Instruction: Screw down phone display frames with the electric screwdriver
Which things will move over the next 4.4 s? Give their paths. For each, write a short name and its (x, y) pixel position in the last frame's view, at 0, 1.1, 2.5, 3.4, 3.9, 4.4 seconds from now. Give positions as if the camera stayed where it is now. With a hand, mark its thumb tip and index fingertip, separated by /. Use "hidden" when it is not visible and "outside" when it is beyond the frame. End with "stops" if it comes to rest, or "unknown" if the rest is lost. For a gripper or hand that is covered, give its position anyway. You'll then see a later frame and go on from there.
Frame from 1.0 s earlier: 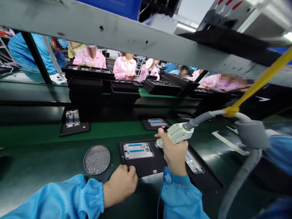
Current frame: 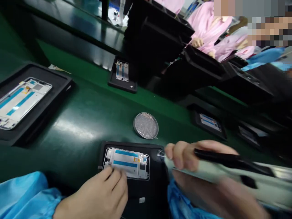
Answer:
pale green electric screwdriver: hidden (151, 148) (146, 148) (182, 146) (201, 145) (202, 147)
left hand: (124, 194)/(125, 183) (131, 183)/(133, 166) (130, 183)/(133, 166) (128, 183)/(131, 166) (126, 185)/(135, 166) (128, 181)/(132, 164)

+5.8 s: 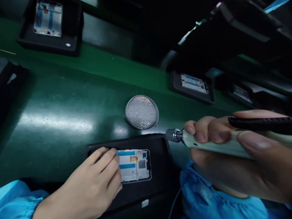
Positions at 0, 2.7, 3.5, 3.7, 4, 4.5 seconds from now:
pale green electric screwdriver: (249, 141) outside hidden hidden hidden hidden
black foam tray: (135, 173) (189, 156) (177, 116) stops
phone display frame with blue strips: (124, 165) (190, 147) (188, 119) stops
black foam tray: (193, 86) (193, 86) (184, 73) (184, 72) (123, 159) (109, 167)
phone display frame with yellow tab: (194, 83) (194, 83) (184, 69) (184, 67) (123, 153) (120, 173)
left hand: (121, 180)/(120, 169) (136, 181)/(181, 191) (162, 80)/(162, 72) (156, 80)/(156, 71) (51, 203)/(66, 197) (114, 181)/(117, 172)
right hand: (231, 131)/(236, 132) outside unknown

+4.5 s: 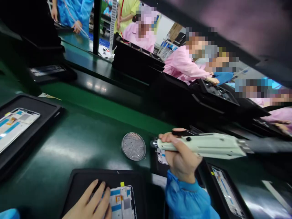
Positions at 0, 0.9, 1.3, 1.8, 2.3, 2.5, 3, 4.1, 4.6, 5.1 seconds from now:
pale green electric screwdriver: (203, 145) (160, 130) (158, 131) (143, 168) (131, 164) (132, 164) (131, 165) (174, 170) hidden hidden
black foam tray: (105, 196) (111, 192) stops
phone display frame with yellow tab: (114, 204) (121, 190) (121, 190) (121, 190) (121, 190) (121, 190) (121, 190) (121, 189) (128, 217) (127, 217)
left hand: (107, 215)/(111, 204) (120, 194)/(120, 191) (118, 198)/(119, 192) (117, 205)/(118, 187) (115, 199)/(117, 189) (115, 199)/(118, 188) (116, 201)/(119, 188) (115, 199)/(120, 186) outside outside
right hand: (171, 138)/(175, 132) (144, 129)/(144, 125) (142, 129)/(143, 125) (135, 169)/(134, 155) (126, 164)/(126, 154) (125, 166)/(125, 154) (125, 167)/(125, 155) (168, 164)/(171, 153) unknown

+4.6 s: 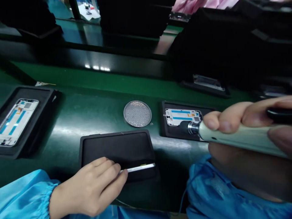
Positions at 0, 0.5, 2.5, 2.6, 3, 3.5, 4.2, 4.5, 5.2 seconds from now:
pale green electric screwdriver: hidden hidden hidden hidden hidden (254, 200) (241, 170) (258, 180) (233, 160)
phone display frame with yellow tab: (128, 170) (128, 170) (128, 164) (128, 164) (129, 168) (120, 203) (123, 180) (126, 181) (127, 177)
left hand: (115, 183)/(126, 173) (120, 182)/(129, 173) (114, 173)/(136, 165) (114, 174)/(137, 166) (118, 167)/(138, 162) (113, 190)/(123, 192) (99, 178)/(116, 173) (99, 185)/(116, 181) (96, 197)/(123, 187)

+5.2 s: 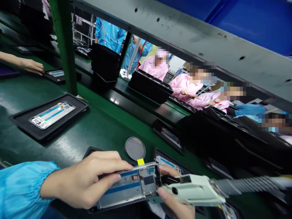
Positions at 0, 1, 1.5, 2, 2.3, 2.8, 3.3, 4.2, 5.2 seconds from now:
pale green electric screwdriver: (193, 191) (199, 195) (198, 200) (198, 197) (190, 186) (199, 170) (228, 174) (205, 153) (192, 152)
black foam tray: (94, 155) (94, 155) (94, 155) (94, 155) (94, 155) (94, 155) (107, 161) (113, 103) (113, 103)
phone display frame with yellow tab: (125, 187) (125, 187) (123, 189) (123, 188) (120, 177) (104, 175) (93, 157) (113, 101) (113, 101)
black foam tray: (169, 137) (169, 137) (169, 137) (169, 137) (169, 137) (169, 137) (169, 137) (159, 124) hidden
phone display frame with yellow tab: (171, 136) (171, 136) (171, 136) (171, 136) (171, 136) (171, 136) (171, 136) (160, 124) hidden
left hand: (119, 175)/(139, 172) (119, 174)/(141, 168) (118, 176)/(143, 170) (118, 175)/(144, 170) (117, 160)/(132, 157) (113, 161)/(112, 166) (100, 136)/(100, 138) (143, 124)/(144, 121) unknown
right hand: (161, 184)/(156, 166) (162, 183)/(167, 165) (158, 185)/(166, 172) (160, 183)/(161, 171) (163, 174)/(163, 163) (176, 158)/(181, 153) (200, 156)/(204, 154) (196, 145)/(192, 144) (167, 143)/(172, 141)

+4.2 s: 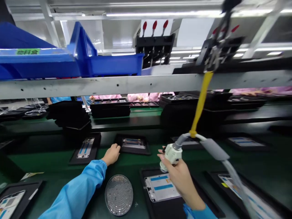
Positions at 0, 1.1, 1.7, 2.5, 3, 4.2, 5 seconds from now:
pale green electric screwdriver: (172, 155) (152, 176) (120, 169) (115, 186) outside outside (153, 210)
black foam tray: (133, 145) hidden outside stops
phone display frame with yellow tab: (133, 144) hidden outside outside outside outside outside
right hand: (160, 154)/(161, 150) (133, 177)/(137, 169) (109, 173)/(111, 166) (108, 187)/(108, 177) outside/(93, 216) outside (141, 201)/(143, 189)

